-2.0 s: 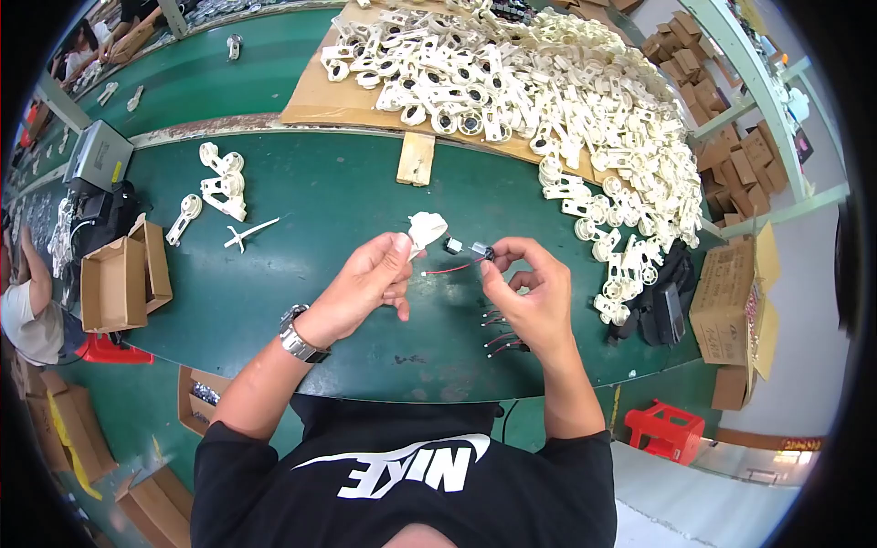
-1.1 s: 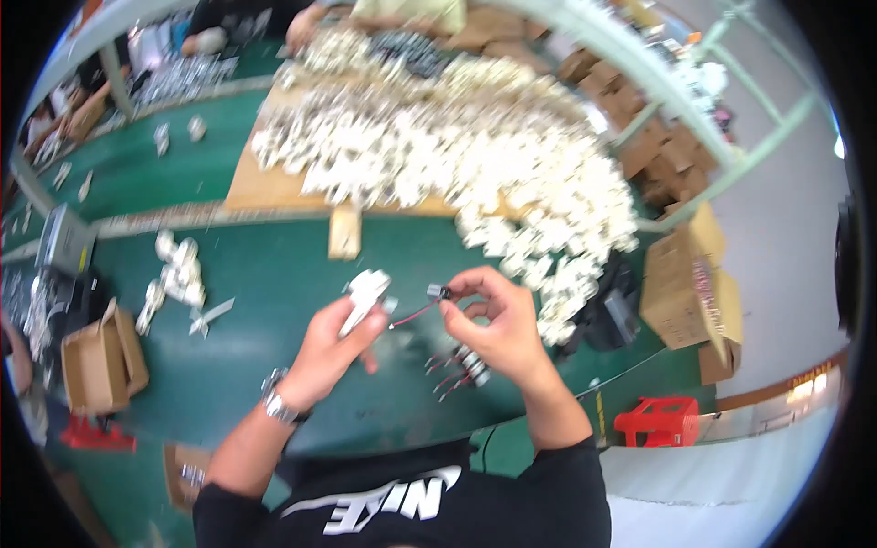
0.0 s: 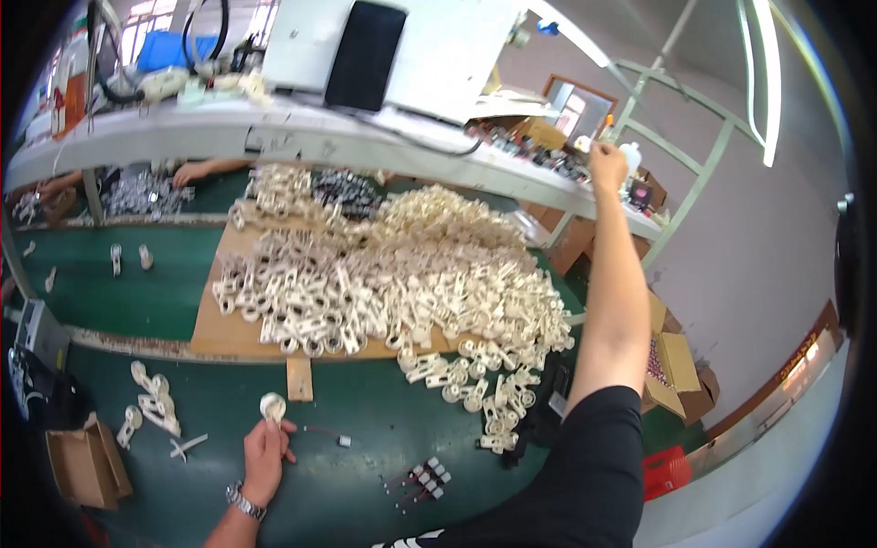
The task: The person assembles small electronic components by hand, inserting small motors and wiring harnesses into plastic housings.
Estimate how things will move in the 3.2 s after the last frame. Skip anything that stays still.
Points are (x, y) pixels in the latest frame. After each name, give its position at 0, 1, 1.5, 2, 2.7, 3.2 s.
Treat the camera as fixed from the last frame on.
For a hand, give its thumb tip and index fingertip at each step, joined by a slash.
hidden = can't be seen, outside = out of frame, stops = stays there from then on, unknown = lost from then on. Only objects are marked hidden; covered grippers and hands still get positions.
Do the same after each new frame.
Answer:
white plastic housing: (273, 411) (285, 411) (285, 419) (300, 431) (301, 434) (304, 437)
small motor with red wires: (344, 441) (343, 423) (334, 440) (326, 436) (322, 441) (317, 443)
left hand: (269, 418)/(291, 432) (272, 405)/(278, 406) (269, 408)/(271, 400) (292, 426)/(280, 403) (300, 432)/(274, 411) (310, 438)/(283, 423)
right hand: (592, 142)/(595, 144) (340, 427)/(341, 415) (329, 446)/(334, 429) (327, 442)/(324, 424) (324, 450)/(323, 434) (325, 449)/(322, 433)

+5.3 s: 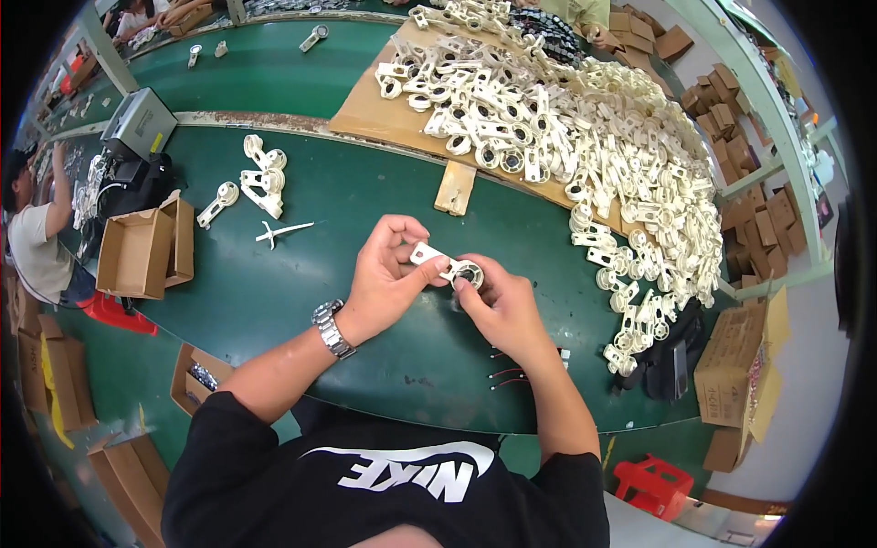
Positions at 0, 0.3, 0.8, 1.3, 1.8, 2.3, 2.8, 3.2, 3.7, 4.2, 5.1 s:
white plastic housing: (447, 266) (452, 227) hidden hidden hidden hidden hidden hidden hidden hidden hidden
small motor with red wires: (466, 277) (471, 241) hidden hidden hidden hidden hidden hidden hidden hidden hidden
cross-shaped white plastic sprue: (281, 232) (281, 232) (281, 232) (282, 253) (503, 504) outside hidden hidden hidden hidden hidden
white plastic housing: (260, 199) (260, 199) hidden hidden hidden hidden hidden hidden hidden (251, 208) (493, 219)
small motor with red wires: hidden hidden hidden hidden hidden hidden hidden hidden (538, 336) (571, 277) (538, 236)
left hand: (442, 259)/(424, 231) (431, 236)/(400, 193) (275, 218)/(273, 195) (260, 246)/(267, 240) (430, 310)/(450, 300) (560, 414)/(607, 387) (496, 297)/(527, 271) (329, 181)/(331, 168) (263, 185)/(256, 179) (267, 214)/(258, 184) (481, 218)/(495, 204)
right hand: (459, 286)/(457, 263) (466, 241)/(464, 231) (523, 236)/(520, 200) (495, 318)/(485, 297) (456, 332)/(464, 315) outside outside (661, 367)/(671, 350) (533, 343)/(535, 330) (548, 268)/(553, 277) (537, 232)/(528, 224)

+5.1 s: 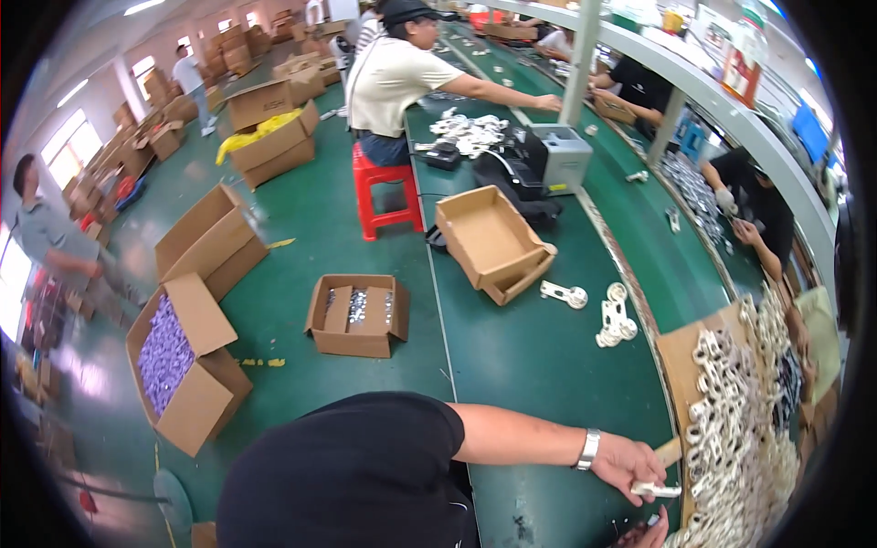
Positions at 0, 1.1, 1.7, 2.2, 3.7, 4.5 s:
white plastic housing: (656, 489) (645, 469) (656, 469) (648, 453) (633, 482) (640, 495)
small motor with red wires: (652, 521) (648, 514) (647, 522) (637, 510) (630, 502) hidden
left hand: (652, 482)/(664, 481) (643, 474)/(651, 471) (660, 475)/(658, 479) (658, 448)/(658, 459) (624, 494)/(639, 483) (625, 507)/(645, 495)
right hand: (656, 519)/(656, 509) (641, 509)/(652, 506) (645, 510)/(657, 508) (630, 508)/(649, 505) (621, 503)/(636, 500) (630, 509)/(637, 490)

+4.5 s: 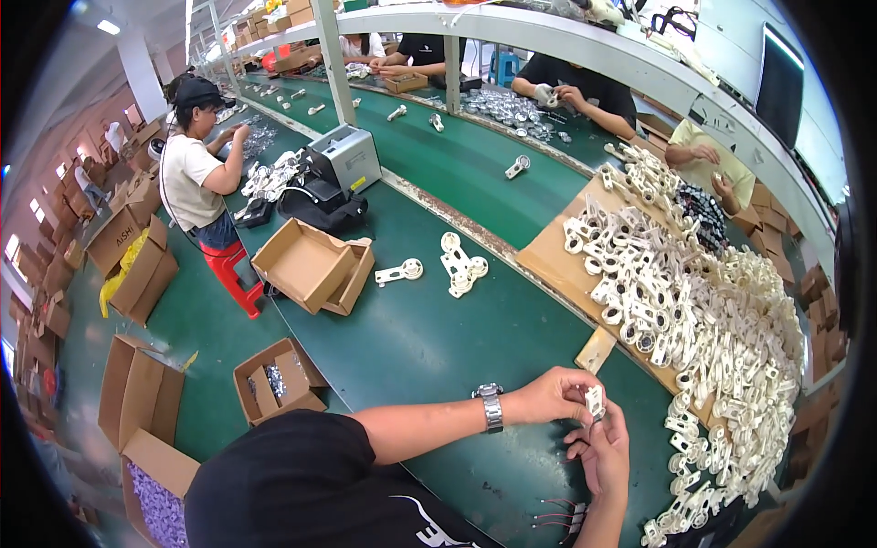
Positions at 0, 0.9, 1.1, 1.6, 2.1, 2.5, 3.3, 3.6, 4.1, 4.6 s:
white plastic housing: (595, 403) (616, 412) (615, 409) (616, 408) (614, 412) (617, 413) (579, 184) stops
white plastic housing: (456, 266) (456, 266) (456, 266) (456, 266) (456, 266) (456, 266) (452, 266) (451, 263) (575, 345) (579, 372)
small motor with red wires: hidden hidden hidden hidden hidden hidden (606, 451) (597, 456) (621, 414) (607, 419)
left hand: (588, 421)/(603, 399) (577, 426)/(588, 409) (576, 412)/(591, 395) (577, 409)/(589, 394) (577, 414)/(591, 400) (576, 416)/(592, 401) (455, 288)/(442, 265) (451, 282)/(448, 261) (558, 352)/(575, 345) (567, 398)/(582, 364)
right hand: (597, 420)/(595, 398) (574, 421)/(574, 405) (581, 414)/(577, 394) (578, 416)/(574, 400) (572, 419)/(574, 402) (584, 416)/(583, 399) (614, 416)/(613, 401) (591, 460)/(598, 448) (612, 407)/(618, 396) (594, 413)/(605, 406)

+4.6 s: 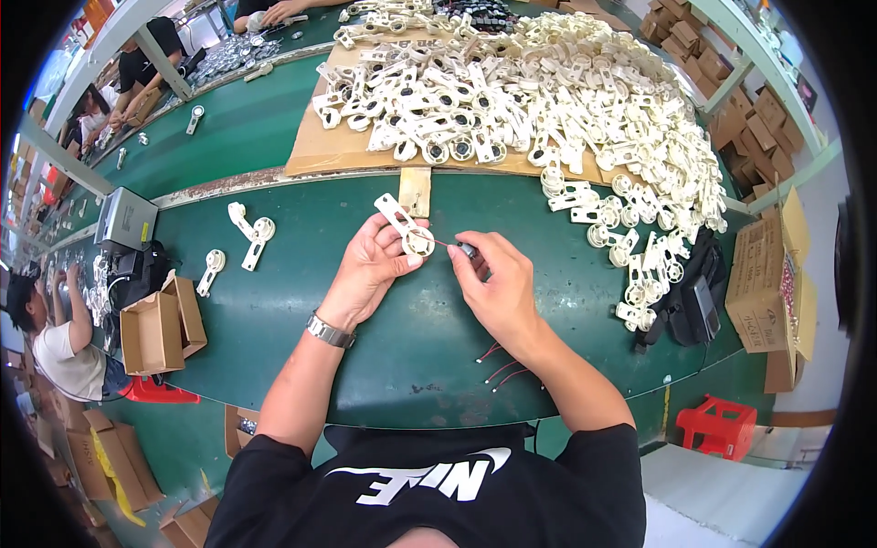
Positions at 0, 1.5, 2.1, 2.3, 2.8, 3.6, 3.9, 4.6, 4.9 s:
white plastic housing: (406, 227) (412, 265) (412, 276) (412, 277) (406, 266) (235, 86) stops
small motor with red wires: (467, 251) (442, 264) (440, 284) (442, 284) (440, 272) hidden hidden hidden hidden
white plastic housing: (258, 242) (258, 242) (258, 242) (258, 242) (258, 242) (253, 242) (322, 215) (377, 225) (382, 234)
small motor with red wires: (522, 339) (522, 339) (522, 339) (522, 339) (522, 339) (522, 339) (509, 322) (443, 236) (438, 230)
left hand: (416, 258)/(409, 215) (430, 280)/(430, 256) (428, 293)/(431, 268) (428, 296)/(432, 271) (426, 284)/(432, 253) (254, 258)/(241, 260) (326, 227)/(320, 208) (369, 231)/(379, 219) (374, 237)/(384, 221)
right hand: (454, 252)/(460, 238) (446, 275)/(446, 259) (434, 281)/(416, 274) (428, 282)/(415, 277) (432, 279)/(431, 253) (530, 320)/(514, 309) (516, 331)/(512, 317) (447, 247)/(436, 227) (457, 245)/(429, 225)

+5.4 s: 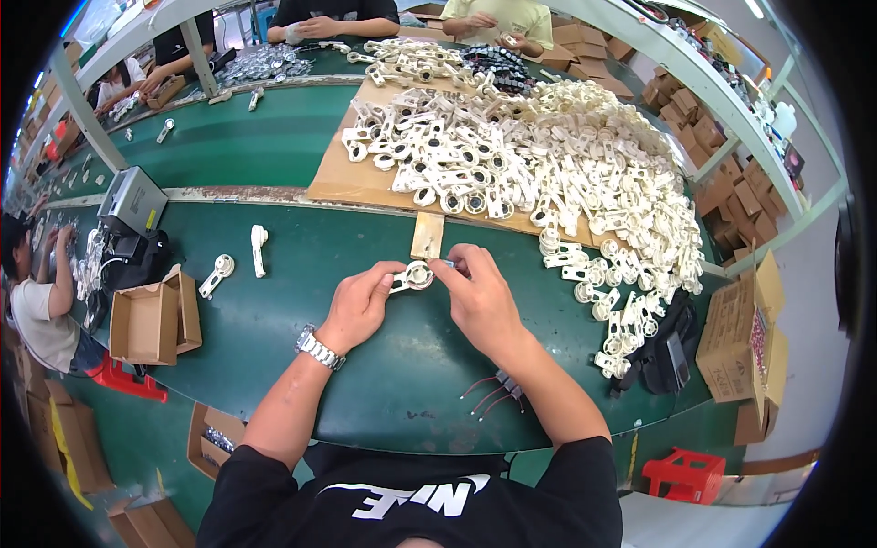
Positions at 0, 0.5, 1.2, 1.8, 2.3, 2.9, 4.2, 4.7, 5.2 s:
small motor with red wires: (447, 264) (433, 285) (440, 271) (438, 291) (424, 291) hidden (423, 294) (432, 280) (429, 286)
left hand: (392, 275)/(401, 266) (392, 278)/(395, 254) (392, 275)/(398, 254) (396, 279)/(407, 259) (392, 274)/(402, 255) (398, 280)/(407, 260) (398, 281)/(392, 269) (408, 290)/(406, 274) (412, 298)/(410, 286)
right hand: (454, 286)/(436, 263) (421, 290)/(422, 276) (448, 271)/(431, 266) (431, 303)/(425, 285) (431, 304)/(422, 284) (439, 304)/(430, 293) (425, 305)/(421, 288) (433, 293)/(431, 273) (436, 299)/(433, 279)

